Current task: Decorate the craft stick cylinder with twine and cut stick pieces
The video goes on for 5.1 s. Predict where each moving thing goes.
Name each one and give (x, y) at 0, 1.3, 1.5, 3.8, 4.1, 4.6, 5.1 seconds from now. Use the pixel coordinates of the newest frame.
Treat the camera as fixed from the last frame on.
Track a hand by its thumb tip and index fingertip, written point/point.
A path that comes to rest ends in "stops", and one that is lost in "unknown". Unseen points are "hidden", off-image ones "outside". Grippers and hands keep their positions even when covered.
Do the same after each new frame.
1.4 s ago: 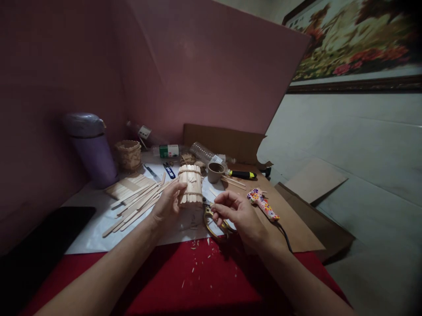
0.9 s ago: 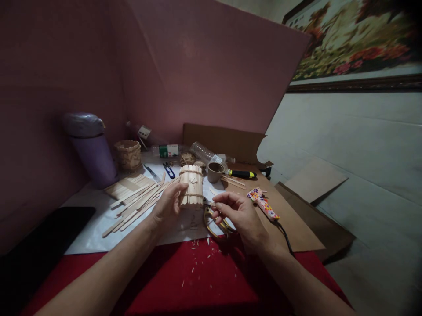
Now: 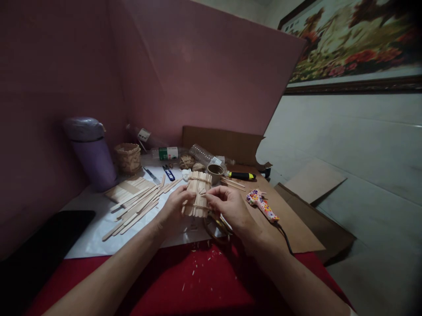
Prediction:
left hand: (197, 194)/(199, 189) (201, 195)/(199, 188) (201, 195)/(198, 187) (198, 201)/(201, 189) (200, 200)/(202, 188) (199, 193)/(202, 187) (200, 194)/(207, 192)
right hand: (204, 195)/(206, 198) (205, 195)/(208, 200) (201, 196)/(208, 196) (204, 195)/(212, 198) (208, 189)/(212, 197) (215, 184)/(217, 195) (219, 188)/(215, 197)

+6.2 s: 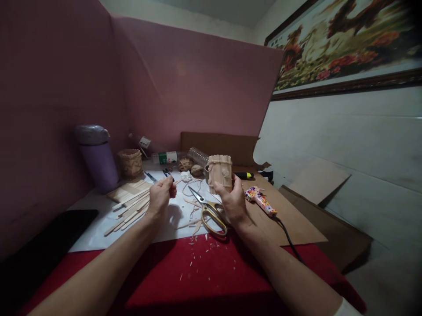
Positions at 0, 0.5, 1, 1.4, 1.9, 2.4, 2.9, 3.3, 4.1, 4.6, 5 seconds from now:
craft stick cylinder with twine: (220, 173) (224, 172) (223, 173) (234, 168) (222, 174) (230, 169) (231, 168) (231, 169) (201, 184) (176, 199) (182, 206)
gold-handled scissors: (209, 212) (209, 212) (209, 212) (209, 212) (209, 212) (219, 219) (219, 217) (217, 215) (198, 211) stops
left hand: (176, 174)/(174, 186) (189, 199)/(192, 198) (188, 208)/(190, 210) (192, 216)/(191, 218) (190, 209)/(193, 212) (213, 214)/(223, 214) (205, 220)/(217, 222) (208, 219)/(218, 220) (149, 170)/(150, 172) (158, 178)/(160, 182) (173, 179)/(172, 190)
right hand: (214, 182)/(225, 173) (220, 178)/(230, 174) (219, 180)/(229, 174) (229, 173)/(238, 169) (220, 179)/(229, 174) (225, 176)/(236, 171) (226, 174)/(237, 171) (225, 174)/(236, 170) (201, 186)/(208, 180) (171, 203)/(188, 190) (205, 185)/(205, 189)

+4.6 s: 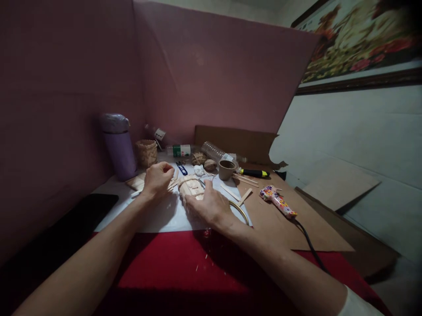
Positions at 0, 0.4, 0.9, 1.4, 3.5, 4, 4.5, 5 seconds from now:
craft stick cylinder with twine: (192, 190) (198, 198) (198, 198) (198, 198) (199, 193) (202, 188) (201, 190) (201, 192)
left hand: (173, 169)/(175, 173) (188, 171)/(186, 181) (192, 175)/(195, 181) (195, 177)/(197, 179) unknown
right hand: (186, 194)/(203, 183) (219, 180)/(219, 183) (204, 178)/(207, 173) (213, 182)/(213, 185) (213, 189)/(214, 196) (217, 189)/(217, 195) (214, 190)/(217, 196) (214, 192)/(215, 198)

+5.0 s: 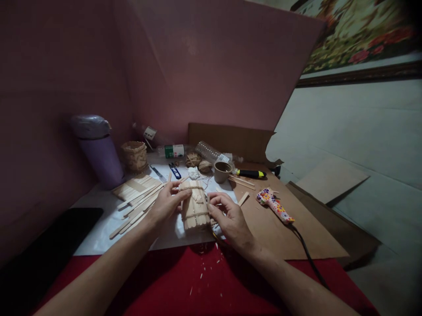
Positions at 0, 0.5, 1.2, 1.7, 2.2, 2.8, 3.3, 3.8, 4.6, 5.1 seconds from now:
craft stick cylinder with twine: (194, 206) (180, 229) stops
gold-handled scissors: (216, 230) (216, 230) (214, 214) (235, 217) (222, 234) (212, 236) (210, 238) (208, 242) (209, 242) (215, 233)
small cut craft stick piece: (208, 203) (200, 190) (189, 188) (192, 185) (192, 190) (191, 194) (193, 195) stops
left hand: (193, 189)/(186, 185) (197, 190)/(199, 188) (193, 185)/(187, 187) (195, 187)/(191, 191) (196, 189)/(191, 193) (197, 194)/(191, 197) (199, 195)/(191, 199) (200, 195)/(191, 199) (202, 199)/(194, 204) (202, 196)/(194, 202)
right hand: (210, 204)/(211, 211) (211, 205)/(210, 212) (225, 224)/(221, 221) (229, 226)/(226, 214) (217, 238)/(213, 230) (208, 247)/(205, 232) (201, 251)/(200, 233) (195, 249)/(198, 234) (188, 251)/(200, 233) (197, 228)/(206, 222)

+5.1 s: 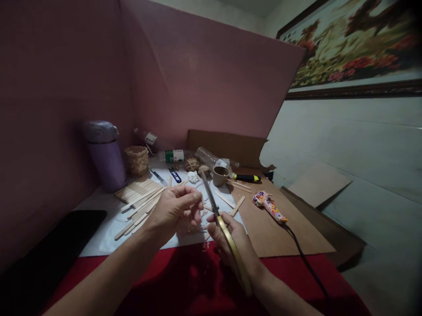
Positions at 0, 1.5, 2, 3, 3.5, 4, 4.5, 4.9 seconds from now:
gold-handled scissors: (222, 225) (236, 189) (226, 186) (225, 210) (214, 208) (223, 191) (222, 187) (222, 197)
small cut craft stick piece: (201, 195) (209, 202) (207, 203) (193, 186) (190, 185) (199, 194) (206, 201) (208, 203)
left hand: (208, 194)/(200, 201) (211, 200)/(203, 210) (211, 202)/(204, 210) (199, 187)/(191, 194) (195, 185)/(188, 192) (205, 194)/(196, 203) (210, 199)/(205, 209) (212, 204)/(207, 206)
right hand: (203, 224)/(209, 221) (212, 194)/(225, 184) (206, 196)/(216, 182) (229, 216)/(228, 214) (218, 210)/(217, 210) (214, 201)/(214, 194) (205, 197)/(213, 185) (207, 200)/(211, 200)

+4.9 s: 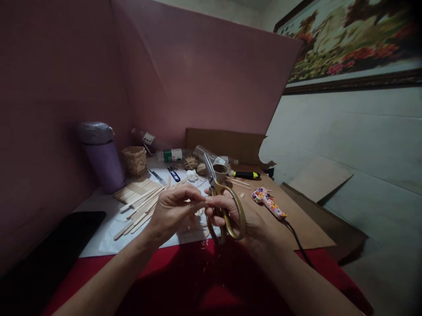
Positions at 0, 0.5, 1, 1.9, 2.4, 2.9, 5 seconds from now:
craft stick cylinder with twine: (187, 224) (187, 224) (187, 224) (187, 224) (187, 224) (187, 224) (192, 197)
gold-handled scissors: (219, 195) (219, 187) (220, 223) (216, 228) (216, 232) (220, 206) (217, 222)
small cut craft stick piece: (205, 201) (201, 199) (195, 190) (196, 197) (198, 197) (195, 194) (203, 189)
left hand: (208, 202)/(204, 203) (204, 197)/(200, 188) (201, 192)/(195, 195) (200, 196)/(194, 199) (202, 196)/(194, 200) (196, 194)/(193, 195) (189, 186)/(196, 184)
right hand: (204, 198)/(208, 197) (203, 195)/(212, 183) (214, 223)/(209, 225) (211, 237)/(203, 234) (198, 245)/(201, 232) (223, 211)/(222, 206) (208, 185)/(205, 188)

